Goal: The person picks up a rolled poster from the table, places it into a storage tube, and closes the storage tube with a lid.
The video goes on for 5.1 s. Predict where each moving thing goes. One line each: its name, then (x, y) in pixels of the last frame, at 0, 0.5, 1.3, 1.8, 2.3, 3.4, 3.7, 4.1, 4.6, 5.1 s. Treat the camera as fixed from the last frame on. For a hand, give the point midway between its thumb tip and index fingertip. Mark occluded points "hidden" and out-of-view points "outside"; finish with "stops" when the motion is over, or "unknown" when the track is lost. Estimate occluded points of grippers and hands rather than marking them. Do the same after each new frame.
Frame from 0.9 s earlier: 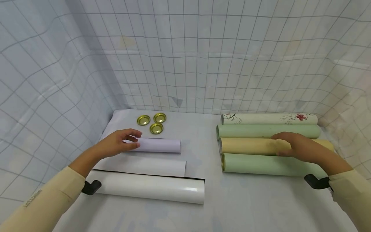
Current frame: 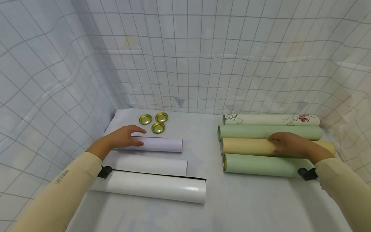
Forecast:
lavender rolled poster: (143, 144) (143, 144) (143, 144) (142, 143) (141, 141) (139, 143) (137, 143) (137, 142) (145, 141) (151, 146)
yellow storage tube: (278, 147) (277, 147) (277, 147) (277, 147) (278, 146) (290, 142) (289, 143) (291, 146) (292, 151) (288, 153)
left hand: (139, 138) (141, 142) (141, 143) (141, 142) (139, 139) (138, 142) (136, 142) (136, 141) (142, 143) (147, 148)
right hand: (263, 146) (261, 145) (259, 145) (258, 146) (260, 145) (269, 141) (269, 143) (269, 146) (272, 150) (269, 153)

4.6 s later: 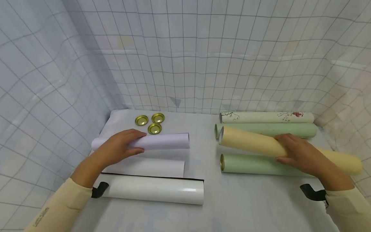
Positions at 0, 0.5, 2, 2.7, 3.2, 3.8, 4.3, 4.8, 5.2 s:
lavender rolled poster: (141, 142) (147, 147) (157, 151) (167, 150) (178, 151) (179, 148) (180, 146) (182, 147) (185, 147)
yellow storage tube: (289, 150) (285, 152) (279, 154) (276, 155) (274, 154) (275, 154) (278, 155) stops
left hand: (138, 144) (143, 149) (154, 152) (168, 152) (179, 152) (163, 148) (139, 145) (143, 146) (153, 146)
right hand: (269, 149) (265, 152) (262, 156) (256, 155) (253, 155) (254, 154) (258, 155) stops

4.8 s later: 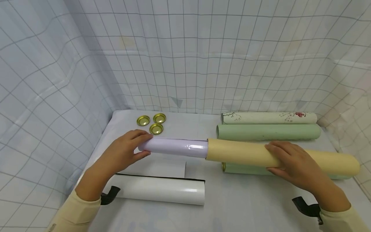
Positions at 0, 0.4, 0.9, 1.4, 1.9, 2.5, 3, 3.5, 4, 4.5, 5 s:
lavender rolled poster: (183, 148) (186, 148) (184, 150) (183, 153) (185, 155) (185, 156) (187, 155) (187, 158) hidden hidden hidden
yellow storage tube: (282, 157) (281, 157) (280, 157) (273, 158) (270, 158) (266, 159) (269, 159) (266, 161) (262, 161) (262, 161) (268, 162)
left hand: (145, 146) (154, 147) (159, 151) (169, 155) (177, 157) (180, 158) (171, 156) (177, 160) (181, 162) (177, 160) (154, 139)
right hand: (261, 158) (259, 158) (258, 158) (252, 159) (248, 159) (246, 159) (249, 160) (247, 163) (243, 163) (244, 162) (249, 163)

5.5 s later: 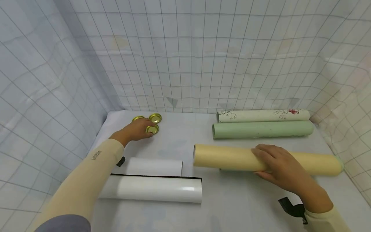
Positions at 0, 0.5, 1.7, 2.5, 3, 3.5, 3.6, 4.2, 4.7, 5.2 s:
yellow storage tube: (267, 160) (265, 160) (265, 160) (265, 159) (265, 159) (264, 158) (263, 158) (260, 157) (257, 157) (256, 158)
gold metal lid: (152, 129) (153, 128) (156, 125) (155, 121) (161, 118) (161, 125) (161, 127) (160, 138) (166, 146) (174, 155)
left hand: (149, 131) (151, 129) (154, 126) (154, 123) (159, 120) (160, 128) (159, 130) (159, 142) (165, 150) (174, 160)

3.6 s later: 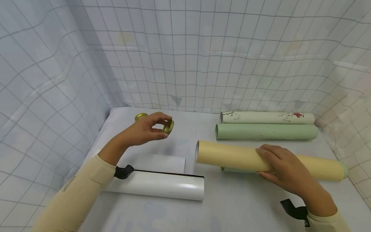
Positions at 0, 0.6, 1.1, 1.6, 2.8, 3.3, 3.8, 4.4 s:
yellow storage tube: (268, 161) (265, 160) (262, 160) (261, 161) (260, 164) (267, 166) (263, 164) (271, 157)
gold metal lid: (169, 127) (170, 139) (177, 147) (185, 157) (184, 163) (184, 165) (183, 161) (200, 152)
left hand: (164, 128) (164, 140) (170, 149) (178, 160) (180, 165) (180, 167) (179, 163) (169, 161)

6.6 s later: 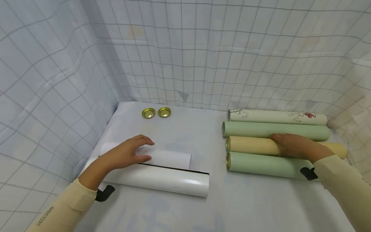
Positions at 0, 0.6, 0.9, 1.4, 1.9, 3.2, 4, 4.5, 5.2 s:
short white rolled poster: (146, 157) (146, 157) (146, 157) (146, 157) (146, 157) (147, 155) (147, 149) (148, 148) (148, 146)
light green storage tube: (276, 130) (276, 130) (276, 130) (276, 130) (276, 130) (276, 131) (276, 131) (276, 132) (283, 126)
left hand: (147, 152) (145, 152) (144, 152) (144, 153) (145, 154) (148, 153) (147, 147) (148, 147) (148, 144)
right hand: (267, 145) (266, 141) (267, 136) (264, 130) (262, 129) (258, 129) (257, 130) (256, 131) (261, 126)

